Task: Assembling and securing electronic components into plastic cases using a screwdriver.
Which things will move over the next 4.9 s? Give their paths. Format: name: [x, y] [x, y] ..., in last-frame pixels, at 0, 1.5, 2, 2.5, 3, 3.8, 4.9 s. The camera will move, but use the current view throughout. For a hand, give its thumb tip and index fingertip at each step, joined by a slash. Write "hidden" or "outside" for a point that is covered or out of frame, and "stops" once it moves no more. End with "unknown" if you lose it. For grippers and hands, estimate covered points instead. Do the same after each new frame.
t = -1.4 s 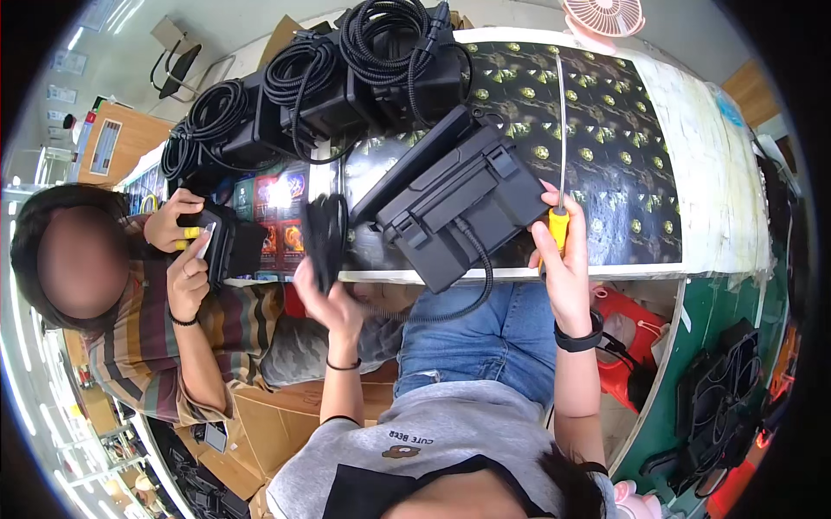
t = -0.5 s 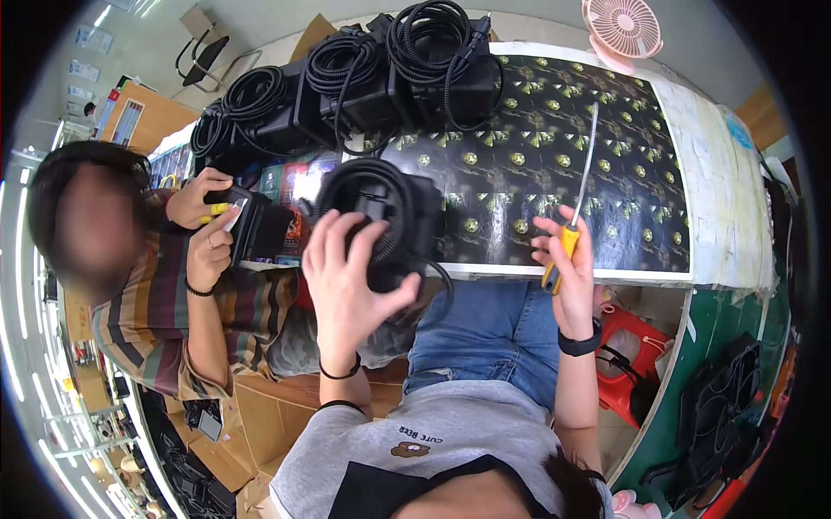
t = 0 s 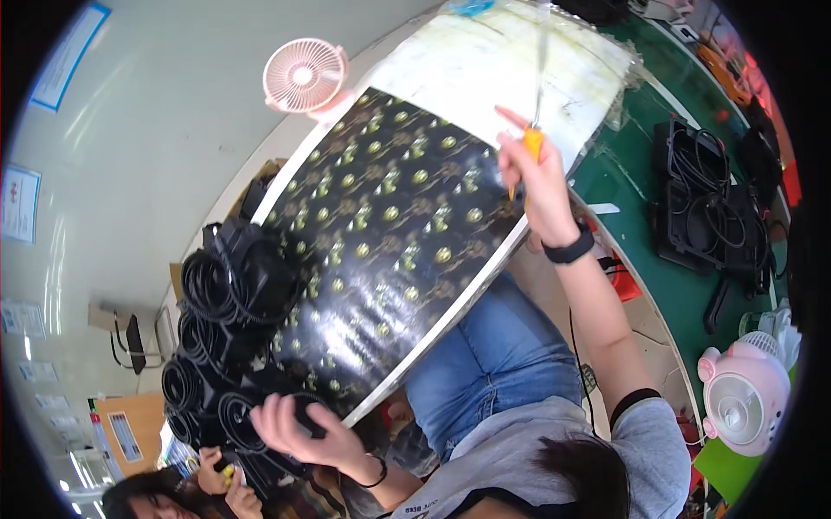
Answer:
yellow-handled screwdriver: [535, 123] [643, 25] [598, 22] [475, 60] [441, 140] [487, 215] [524, 262]
black plastic case with coiled cable: [597, 10] [617, 23] [596, 27] [533, 75] [512, 105] [336, 293] [332, 335]
left hand: [309, 398]/[286, 393] [494, 293]/[507, 238] [503, 264]/[510, 210] [481, 277]/[463, 250] [445, 326]/[428, 300] [438, 311]/[400, 281] [440, 289]/[367, 271]
right hand: [501, 134]/[492, 111] [636, 27]/[647, 34] [589, 33]/[594, 36] [467, 82]/[470, 90] [450, 152]/[464, 140] [460, 246]/[443, 240] [490, 281]/[474, 263]

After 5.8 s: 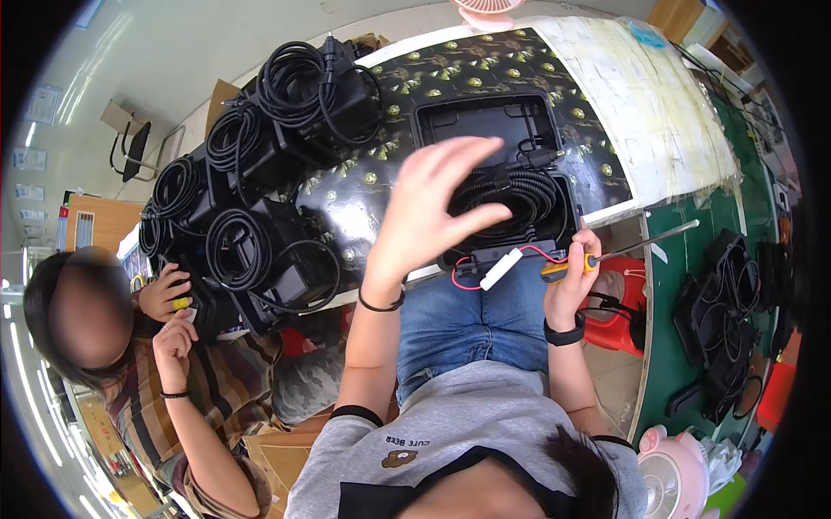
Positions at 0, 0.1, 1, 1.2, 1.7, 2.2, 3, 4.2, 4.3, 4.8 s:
yellow-handled screwdriver: [605, 257] [605, 266] [600, 298] [600, 298] [600, 288] [594, 263] [602, 273] [627, 170] [645, 189] [646, 205]
black plastic case with coiled cable: [500, 182] [498, 187] [497, 200] [497, 197] [494, 187] [488, 192] [490, 199] [497, 219] [495, 211] [497, 205]
left hand: [501, 210]/[493, 143] [520, 219]/[526, 164] [451, 298]/[423, 244] [472, 318]/[472, 289] [462, 269]/[460, 256] [416, 240]/[421, 225] [488, 258]/[481, 226] [470, 308]/[481, 285] [473, 303]/[484, 277] [536, 309]/[565, 281]
right hand: [571, 242]/[571, 235] [571, 247]/[570, 239] [570, 277]/[570, 265] [571, 274]/[571, 263] [569, 267]/[577, 246] [580, 261]/[572, 225] [564, 273]/[570, 244] [577, 172]/[575, 136] [587, 184]/[582, 153] [601, 190]/[595, 179]

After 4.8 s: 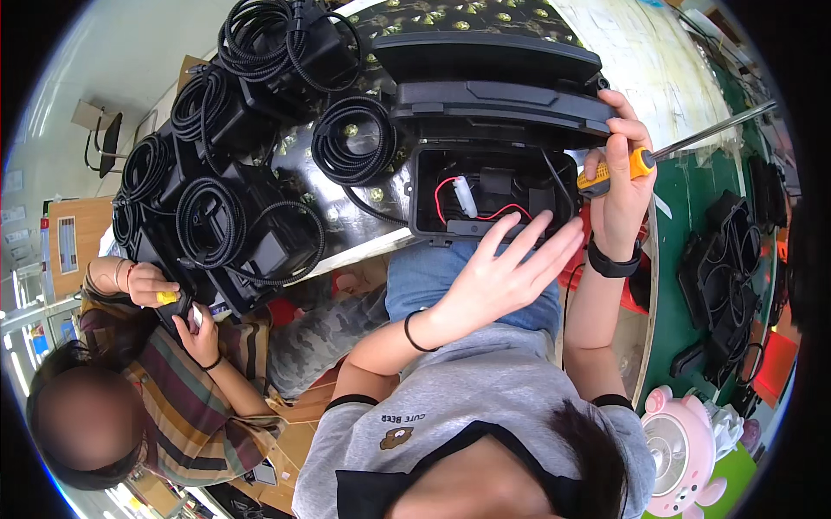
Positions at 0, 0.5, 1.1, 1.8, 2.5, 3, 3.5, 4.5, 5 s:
yellow-handled screwdriver: [661, 153] [658, 172] [652, 133] [661, 183] [615, 186] [606, 176] [589, 169] [539, 136] [512, 128]
black plastic case with coiled cable: [493, 149] [496, 154] [491, 140] [491, 154] [488, 147] [489, 143] [488, 137] [487, 113] [474, 116]
left hand: [540, 263]/[571, 232] [536, 248]/[553, 224] [553, 231]/[542, 220] [515, 296]/[515, 309] [459, 195]/[412, 178] [455, 185]/[417, 158] [458, 159]/[414, 127] [448, 125]/[425, 79] [450, 183]/[429, 81]
right hand: [611, 133]/[603, 122] [614, 152]/[602, 138] [608, 110]/[591, 97] [614, 161]/[601, 151] [576, 176]/[571, 166] [570, 163]/[565, 157] [570, 166]/[578, 152] [545, 147]/[565, 90] [521, 139]/[536, 77]

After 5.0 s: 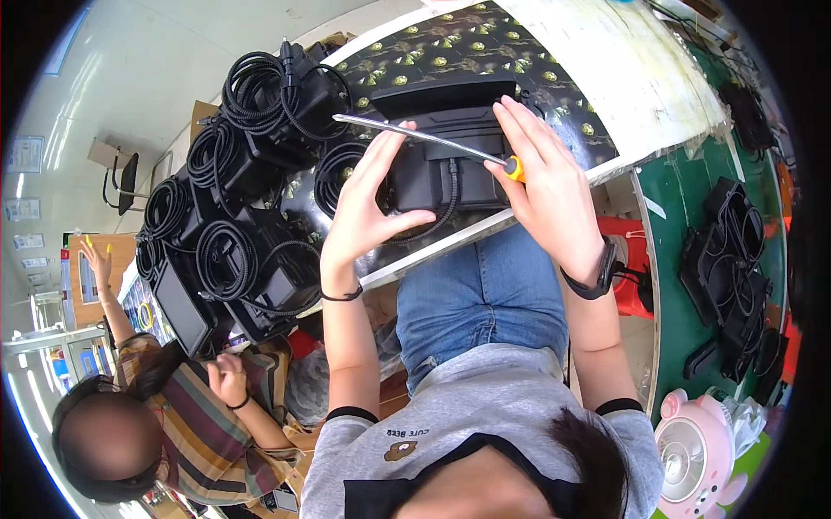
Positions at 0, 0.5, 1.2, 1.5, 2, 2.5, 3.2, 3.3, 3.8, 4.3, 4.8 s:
yellow-handled screwdriver: [487, 156] [500, 121] [493, 185] [502, 186] [565, 183] [542, 210] [538, 215] [537, 214] [525, 205] [509, 206] [505, 213]
black plastic case with coiled cable: [452, 149] [456, 150] [451, 149] [455, 150] [445, 118] [456, 112] [450, 107] [451, 107] [448, 114] [442, 110] [439, 111]
left hand: [439, 213]/[409, 122] [443, 215]/[395, 104] [452, 211]/[415, 154] [450, 203]/[414, 149] [452, 173]/[411, 134] [448, 147]/[448, 117] [467, 111]/[455, 71] [462, 107]/[453, 72] [425, 142]/[398, 106] [427, 144]/[417, 124] [426, 140]/[418, 124]
right hand: [498, 165]/[502, 104] [497, 135]/[496, 92] [510, 188]/[504, 121] [508, 194]/[505, 129] [549, 204]/[561, 169] [558, 250]/[556, 206] [560, 255]/[557, 231] [557, 253]/[553, 230] [554, 245]/[541, 217] [530, 250]/[524, 210] [532, 257]/[521, 221]

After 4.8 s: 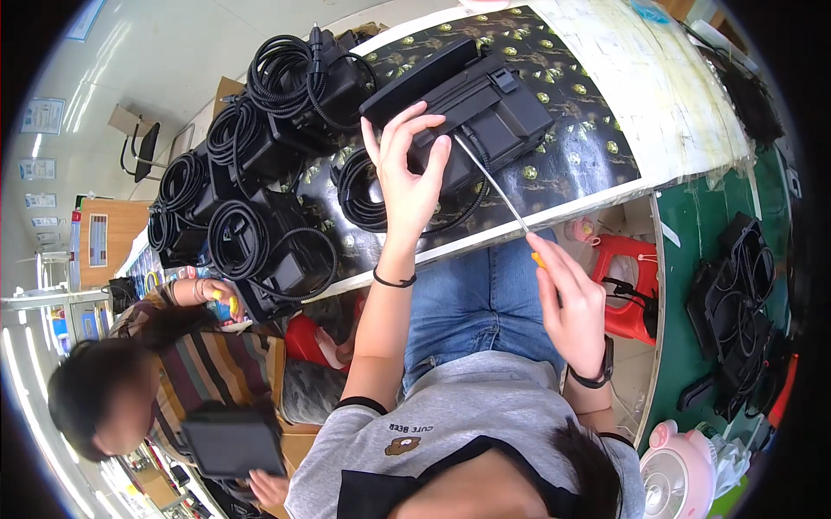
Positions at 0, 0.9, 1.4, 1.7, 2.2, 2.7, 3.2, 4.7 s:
yellow-handled screwdriver: [521, 223] [517, 226] [611, 193] [622, 160] [585, 121] [565, 150] [571, 160] [362, 222]
black plastic case with coiled cable: [465, 113] [464, 113] [521, 145] [532, 143] [504, 138] [494, 159] [462, 215] [300, 260]
left hand: [449, 140]/[443, 124] [448, 141]/[444, 118] [456, 215]/[422, 177] [443, 239]/[418, 203] [455, 258]/[458, 245] [451, 184]/[390, 111] [445, 307]/[374, 282] [281, 304]/[285, 285]
right hand: [542, 271]/[536, 234] [549, 264]/[527, 241] [594, 210]/[600, 178] [609, 169]/[617, 142] [578, 124]/[568, 109] [563, 150]/[560, 138] [501, 270]/[534, 212] [357, 265]/[347, 245]

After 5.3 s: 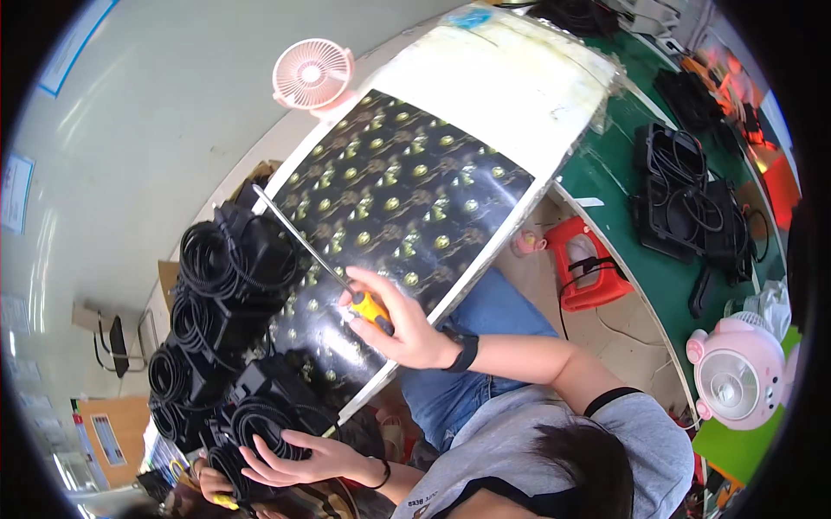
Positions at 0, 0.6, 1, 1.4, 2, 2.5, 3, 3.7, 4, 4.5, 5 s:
yellow-handled screwdriver: [338, 278] [413, 209] [470, 205] [490, 195] [485, 195] [488, 181] [494, 175] [503, 189] [460, 252] [387, 312] [514, 218]
black plastic case with coiled cable: [574, 16] [574, 16] [574, 16] [571, 16] [558, 22] [502, 77] [502, 77] [503, 73] [469, 98] [362, 259] [355, 266]
black plastic case with coiled cable: [688, 100] [688, 100] [688, 100] [688, 100] [688, 100] [688, 100] [664, 82] [607, 63] stops
left hand: [283, 430]/[255, 433] [399, 183]/[417, 176] [477, 188]/[485, 188] [503, 185]/[511, 188] [491, 177]/[502, 177] [498, 166]/[486, 145] [501, 162]/[497, 134] [503, 175]/[511, 182] [461, 230]/[490, 253] [368, 289]/[411, 285] [436, 267]/[381, 237]
right hand: [354, 328]/[344, 281] [474, 37]/[473, 32] [549, 37]/[559, 23] [567, 35]/[577, 28] [545, 26]/[559, 25] [600, 19]/[605, 13] [659, 98]/[668, 97] [516, 34]/[514, 27] [502, 92]/[518, 99] [457, 328]/[438, 290] [499, 256]/[488, 241]

